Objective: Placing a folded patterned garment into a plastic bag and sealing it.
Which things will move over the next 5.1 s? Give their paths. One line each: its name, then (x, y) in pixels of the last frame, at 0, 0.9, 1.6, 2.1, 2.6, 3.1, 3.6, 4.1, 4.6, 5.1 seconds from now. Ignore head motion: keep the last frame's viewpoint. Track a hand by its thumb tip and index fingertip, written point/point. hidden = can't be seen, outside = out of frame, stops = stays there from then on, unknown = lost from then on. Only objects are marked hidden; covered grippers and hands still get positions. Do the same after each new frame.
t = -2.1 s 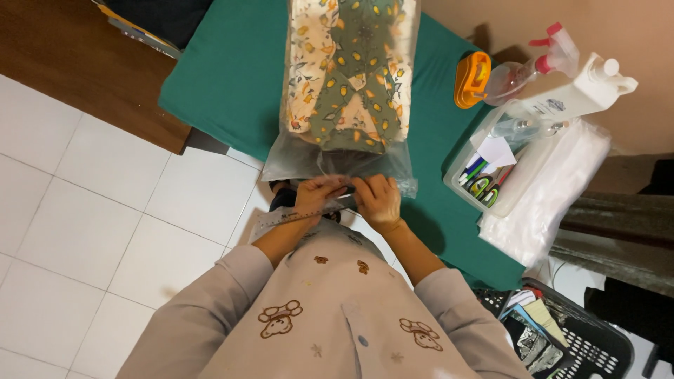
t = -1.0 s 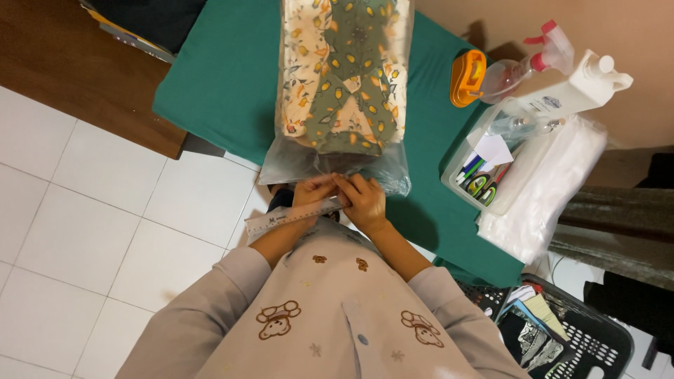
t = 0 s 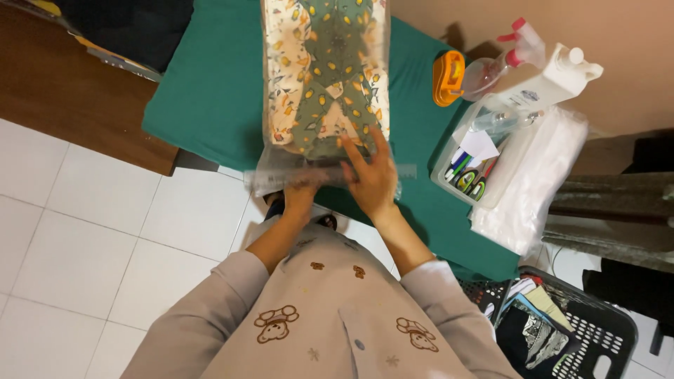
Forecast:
clear plastic bag with folded patterned garment: (326, 82) (341, 68) (344, 72) (344, 73) (342, 70) (339, 68) (338, 68) (341, 69) (344, 70) (348, 70)
clear plastic ruler: (331, 176) hidden (384, 167) (389, 179) (386, 165) (381, 162) (393, 176) (355, 169) (336, 164) (339, 166)
left hand: (319, 177)/(322, 177) (320, 173)/(318, 172) (329, 175)/(330, 168) (333, 173)/(335, 169) (330, 169)/(334, 167) (338, 178)/(337, 165) (327, 171)/(328, 171) (327, 171)/(329, 172) (330, 172)/(334, 174) (332, 175)/(334, 174)
right hand: (347, 162)/(346, 136) (360, 191)/(356, 186) (355, 163)/(355, 162) (356, 180)/(360, 183) (346, 169)/(351, 173) (344, 169)/(348, 171) (355, 191)/(356, 193) (363, 182)/(364, 166) (352, 177)/(346, 164) (347, 175)/(345, 161)

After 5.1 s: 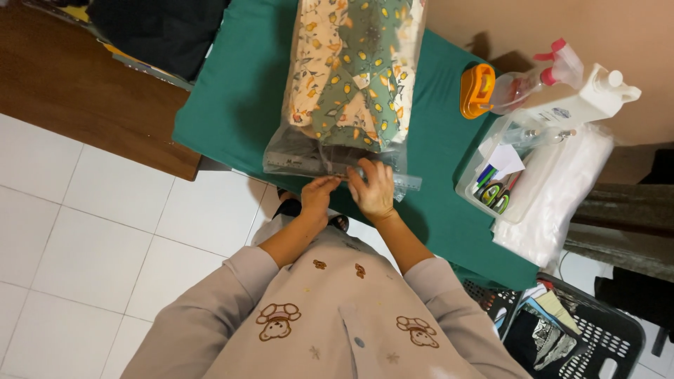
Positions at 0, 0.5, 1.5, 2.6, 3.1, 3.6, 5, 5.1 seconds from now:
clear plastic ruler: (342, 172) (342, 171) (336, 175) (332, 174) (337, 180) (348, 192) stops
left hand: (337, 180)/(339, 179) (326, 181)/(328, 178) (260, 166)/(261, 168) (257, 170)/(263, 170) (262, 178)/(274, 174) (301, 183)/(291, 172) (337, 169)/(346, 166) (337, 169)/(343, 168)
right hand: (351, 181)/(348, 167) (353, 176)/(350, 166) (355, 179)/(351, 175) (356, 182)/(354, 181) (367, 192)/(367, 193) (363, 198)/(358, 184) (369, 195)/(348, 171) (367, 196)/(348, 167)

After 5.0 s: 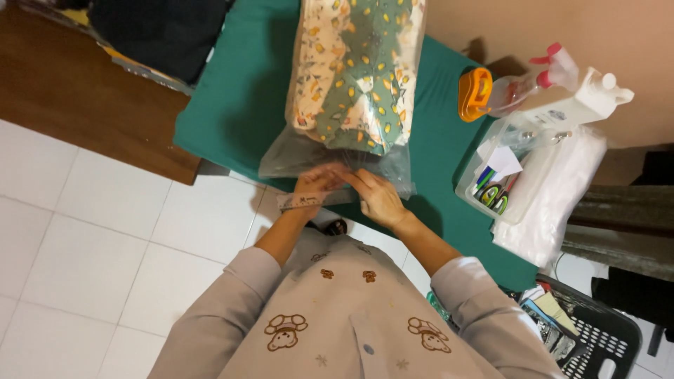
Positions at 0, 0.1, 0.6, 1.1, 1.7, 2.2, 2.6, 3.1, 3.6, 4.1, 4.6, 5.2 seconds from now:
clear plastic ruler: (351, 195) (347, 193) (347, 193) (344, 184) (350, 173) stops
right hand: (366, 196)/(344, 173) (364, 197)/(343, 169) (363, 196)/(339, 172) (370, 192)/(351, 169) (361, 187)/(348, 171) (365, 187)/(353, 174) (365, 187)/(353, 173) (366, 196)/(363, 183) (390, 198)/(409, 203) (417, 190)/(421, 194) (418, 198)/(422, 201) (374, 188)/(381, 178)

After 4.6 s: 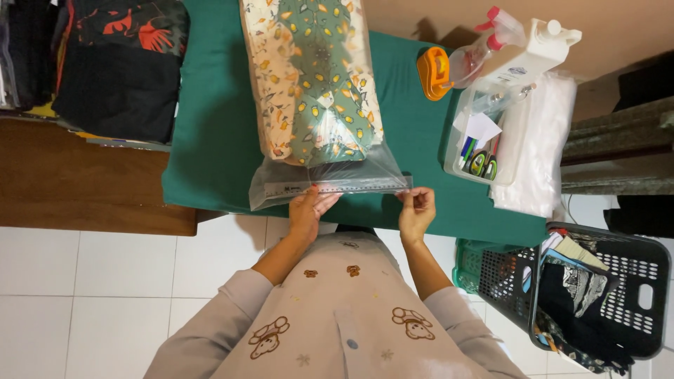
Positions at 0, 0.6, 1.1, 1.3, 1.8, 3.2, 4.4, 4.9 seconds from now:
clear plastic ruler: (337, 186) (335, 186) (336, 185) (335, 186) (335, 186) (324, 187) stops
left hand: (313, 186)/(323, 189) (311, 187)/(324, 187) (311, 186)/(325, 188) (311, 186)/(324, 187) (309, 193)/(321, 198) (277, 201)/(278, 200) (275, 199)/(278, 195) (268, 198)/(273, 192)
right hand: (408, 189)/(413, 191) (360, 191)/(364, 181) (354, 190)/(354, 183) (356, 187)/(355, 182) (360, 190)/(355, 185) (360, 184)/(362, 187) (367, 188)/(362, 181) (371, 186)/(375, 181)

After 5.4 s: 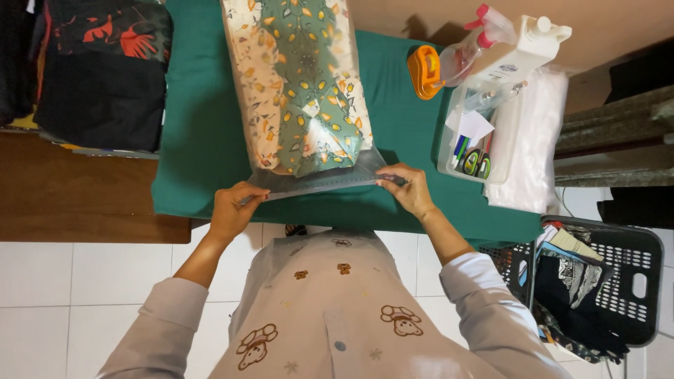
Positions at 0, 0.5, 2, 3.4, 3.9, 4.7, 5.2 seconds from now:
left hand: (264, 197)/(268, 192) (262, 197)/(266, 191) (261, 198)/(266, 193) (258, 190)/(268, 185) (258, 192)/(267, 189) (261, 187)/(263, 185) (255, 185)/(263, 177)
right hand: (379, 183)/(379, 172) (380, 183)/(384, 178) (385, 177)/(388, 177) (391, 175)/(376, 172) (380, 185)/(374, 173) (380, 170)/(376, 170) (384, 167)/(377, 164)

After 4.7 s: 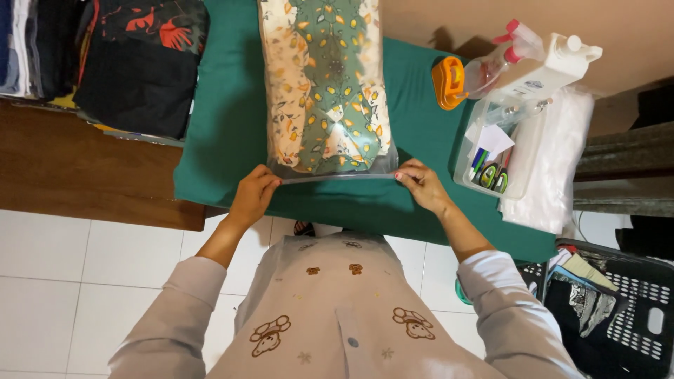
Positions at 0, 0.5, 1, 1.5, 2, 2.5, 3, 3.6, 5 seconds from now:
clear plastic bag with folded patterned garment: (324, 86) (323, 83) (322, 85) (325, 79) (327, 62) (328, 68) (324, 73) (324, 79) (330, 74)
clear plastic ruler: (337, 177) (336, 175) (337, 175) (338, 171) (345, 147) (353, 155) (354, 162) (353, 165) (355, 169)
orange tape dispenser: (449, 83) (449, 83) (449, 83) (449, 83) (449, 83) (449, 83) (449, 83) (449, 83) (447, 111)
left hand: (278, 183)/(280, 182) (273, 181)/(281, 174) (280, 182)/(284, 171) (283, 181)/(286, 173) (287, 150)/(285, 147) (298, 167)/(297, 167) (313, 174)/(307, 171) (314, 177)/(307, 177) (309, 175)/(302, 176)
right hand: (396, 176)/(392, 175) (400, 173)/(393, 169) (392, 180)/(389, 168) (392, 175)/(389, 168) (400, 141)/(397, 141) (404, 144)/(403, 145) (403, 147)/(403, 147) (401, 152)/(405, 152) (440, 128)/(457, 125)

